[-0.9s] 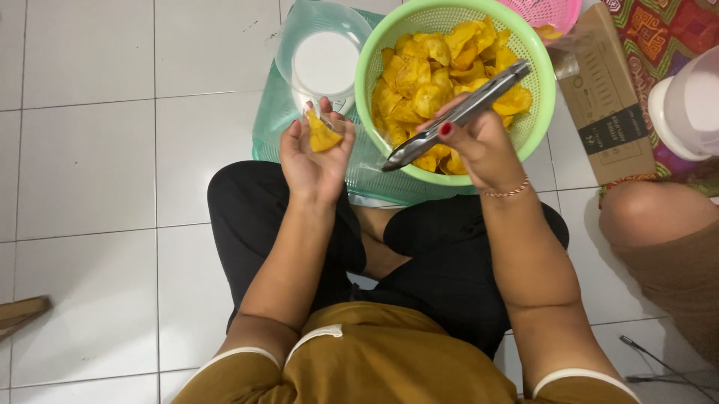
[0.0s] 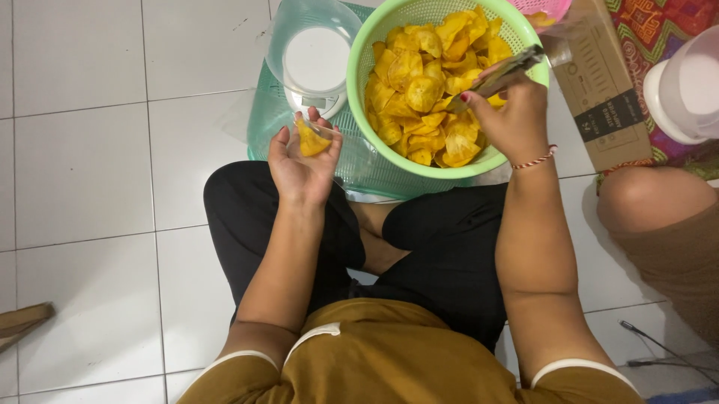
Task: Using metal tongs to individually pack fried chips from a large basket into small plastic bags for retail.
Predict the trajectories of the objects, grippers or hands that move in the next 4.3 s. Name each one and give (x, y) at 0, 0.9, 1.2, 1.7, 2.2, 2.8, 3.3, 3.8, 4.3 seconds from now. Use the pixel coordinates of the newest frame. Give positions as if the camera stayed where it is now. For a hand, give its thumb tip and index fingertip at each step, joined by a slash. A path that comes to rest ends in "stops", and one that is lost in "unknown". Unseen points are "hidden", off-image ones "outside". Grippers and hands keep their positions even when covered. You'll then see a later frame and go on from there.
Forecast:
metal tongs: (497, 77) (534, 57) (544, 55) (534, 52) (571, 49) (580, 53) (538, 54) (546, 68) (417, 177)
small clear plastic bag with chips: (317, 139) (321, 140) (320, 141) (319, 144) (319, 145) (319, 146) (318, 148) (313, 142) (338, 132)
yellow fried chip: hidden (460, 83) (460, 83) (460, 83) (460, 83) (460, 83) (458, 85) (408, 92) (335, 140)
left hand: (285, 130)/(303, 109) (291, 128)/(309, 108) (290, 129)/(308, 108) (291, 133)/(304, 114) (290, 134)/(301, 116) (288, 133)/(300, 116) (288, 136)/(299, 118) (283, 130)/(296, 115) (300, 113)/(321, 104)
right hand: (468, 97)/(484, 82) (510, 60)/(525, 63) (520, 54)/(542, 52) (510, 56)/(523, 55) (539, 48)/(555, 48) (545, 59)/(565, 48) (514, 63)/(532, 57) (508, 74)/(519, 60) (378, 178)/(397, 159)

